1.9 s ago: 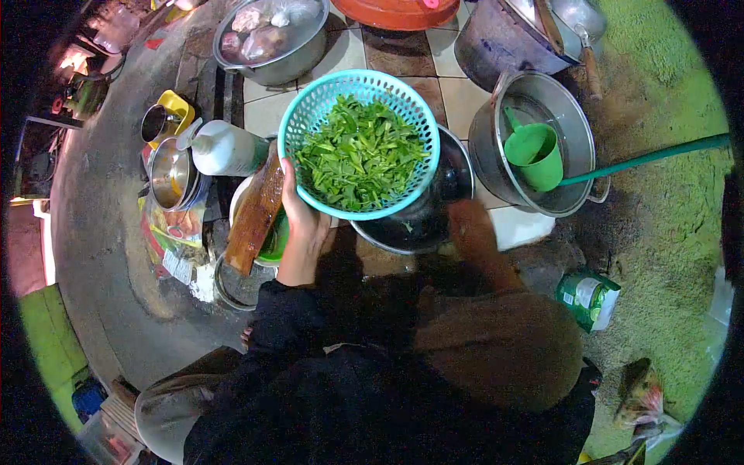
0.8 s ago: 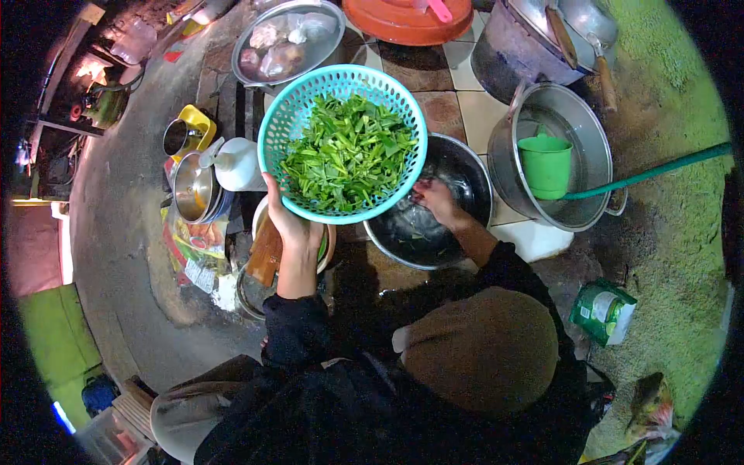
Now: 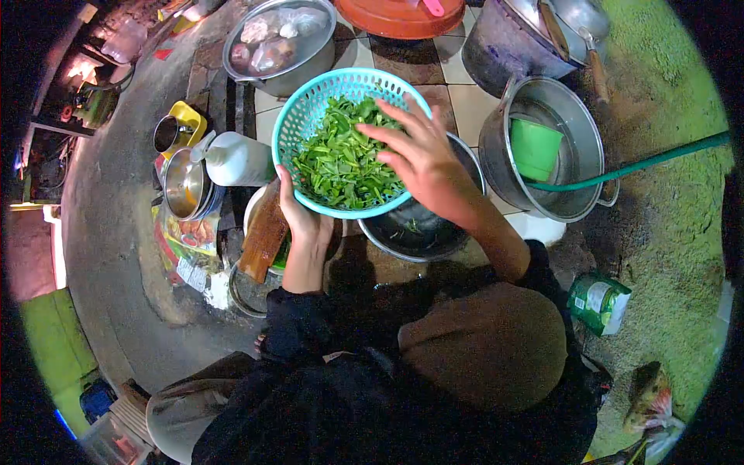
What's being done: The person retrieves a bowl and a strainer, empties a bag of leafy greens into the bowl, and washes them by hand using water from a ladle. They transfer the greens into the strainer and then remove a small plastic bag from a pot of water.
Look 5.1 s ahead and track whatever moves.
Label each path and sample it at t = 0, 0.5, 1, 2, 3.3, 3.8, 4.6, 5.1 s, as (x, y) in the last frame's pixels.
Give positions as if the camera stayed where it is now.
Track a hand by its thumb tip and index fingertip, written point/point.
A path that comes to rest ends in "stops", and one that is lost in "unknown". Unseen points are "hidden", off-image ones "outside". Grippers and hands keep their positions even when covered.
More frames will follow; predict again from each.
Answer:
turquoise colander of chopped greens: (352, 143) (337, 138) (345, 144) hidden (340, 134) (341, 139) (343, 130) (333, 120)
large steel bowl: (421, 198) (421, 198) (421, 198) (421, 198) (421, 198) (421, 198) (422, 194) (460, 176)
left hand: (280, 165)/(308, 145) (263, 168)/(289, 146) (272, 169)/(300, 148) unknown
right hand: (397, 141)/(386, 128) (405, 233)/(406, 221) (444, 132)/(444, 111) (443, 251)/(438, 247) (442, 194)/(446, 196) (489, 127)/(478, 110) (416, 259)/(413, 249) (440, 212)/(443, 205)

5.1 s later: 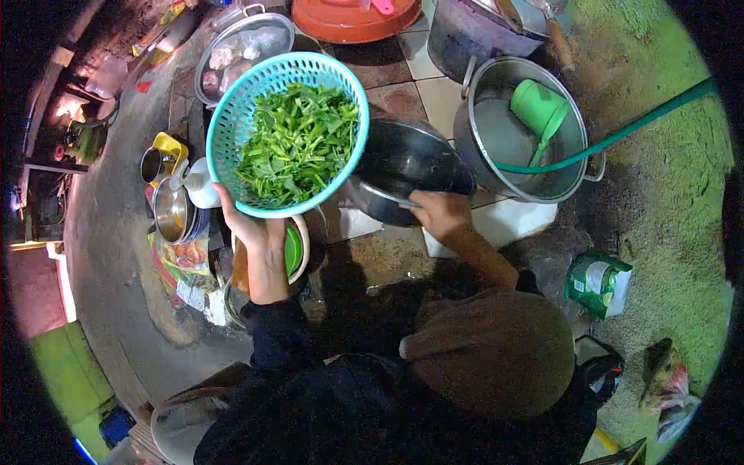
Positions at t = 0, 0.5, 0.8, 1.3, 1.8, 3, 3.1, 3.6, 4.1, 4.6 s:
turquoise colander of chopped greens: (288, 135) (260, 123) (254, 120) (251, 120) (257, 124) (368, 180) (369, 182) (373, 179) (378, 179) (365, 178)
large steel bowl: (409, 172) (418, 153) (430, 164) (390, 180) (374, 211) stops
green plastic water ladle: (538, 108) (538, 108) (538, 108) (538, 108) (538, 108) (538, 108) (544, 110) (523, 103) (511, 104) (416, 133)
left hand: (216, 184)/(237, 155) (183, 191)/(206, 156) (178, 192)/(197, 158) (178, 191)/(197, 158) (183, 187)/(204, 155) (296, 201)/(307, 187) (298, 200)/(311, 187) (299, 198)/(302, 188) (317, 195)/(341, 182) (314, 197)/(337, 184)
right hand: (408, 210)/(412, 202) (457, 166)/(455, 174) (491, 161)/(473, 161) (403, 248)/(399, 241) (446, 243)/(449, 221) (536, 107)/(523, 100) (557, 133)/(552, 130) (507, 137)/(519, 132) (513, 161)/(520, 151) (435, 209)/(453, 199)

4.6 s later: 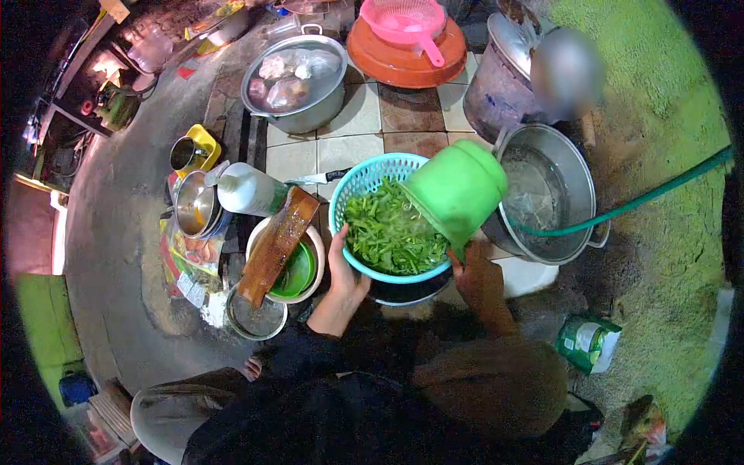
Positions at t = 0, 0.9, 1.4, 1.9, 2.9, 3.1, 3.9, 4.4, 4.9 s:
turquoise colander of chopped greens: (393, 219) (373, 179) (315, 120) (318, 128) (415, 235) (417, 231) (419, 250) (412, 114) (416, 23)
large steel bowl: (405, 262) (405, 254) (401, 240) (414, 250) (415, 233) (418, 234) (422, 251) (414, 111) (413, 25)
green plastic water ladle: (456, 191) (534, 192) stops
pink strainer with handle: (403, 20) (403, 20) (403, 20) (403, 20) (403, 20) (403, 20) (402, 11) (270, 66) (373, 162)
left hand: (344, 226)/(365, 218) (304, 204)/(323, 187) (215, 173)/(244, 145) (214, 182)/(242, 153) (380, 240)/(381, 235) (380, 214)/(377, 206) (423, 50)/(431, 53) (278, 206)/(289, 205) (313, 261)/(320, 268)
right hand: (450, 257)/(468, 250) (405, 297)/(398, 280) (425, 278)/(422, 258) (441, 290)/(439, 275) (439, 298)/(449, 287) (430, 288)/(426, 283) (452, 305)/(439, 302) (460, 170)/(440, 172) (430, 46)/(420, 61)

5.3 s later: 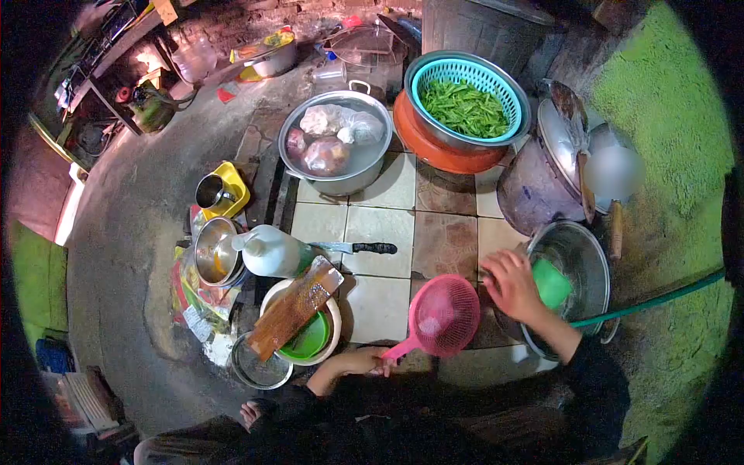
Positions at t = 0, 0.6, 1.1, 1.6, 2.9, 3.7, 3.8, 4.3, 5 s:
pink strainer with handle: (444, 315) (445, 253) stops
small clear plastic bag of food: (364, 128) (365, 127) (357, 168) (363, 159) (420, 350) (418, 351) (423, 354) (427, 357) (440, 359)
left hand: (388, 365)/(396, 365) (365, 136)/(354, 128) (366, 143)/(356, 140) (357, 124)/(348, 118) (397, 347)/(394, 350) (401, 353)/(396, 339) (408, 354)/(404, 342) (426, 356)/(422, 354) (436, 365)/(433, 353)
right hand: (489, 281)/(486, 260) (509, 299)/(504, 292) (507, 303)/(505, 297) (480, 338)/(485, 337) (453, 380)/(448, 370) (441, 378)/(435, 362) (444, 376)/(442, 361) (434, 368)/(438, 357) (455, 351)/(453, 346)

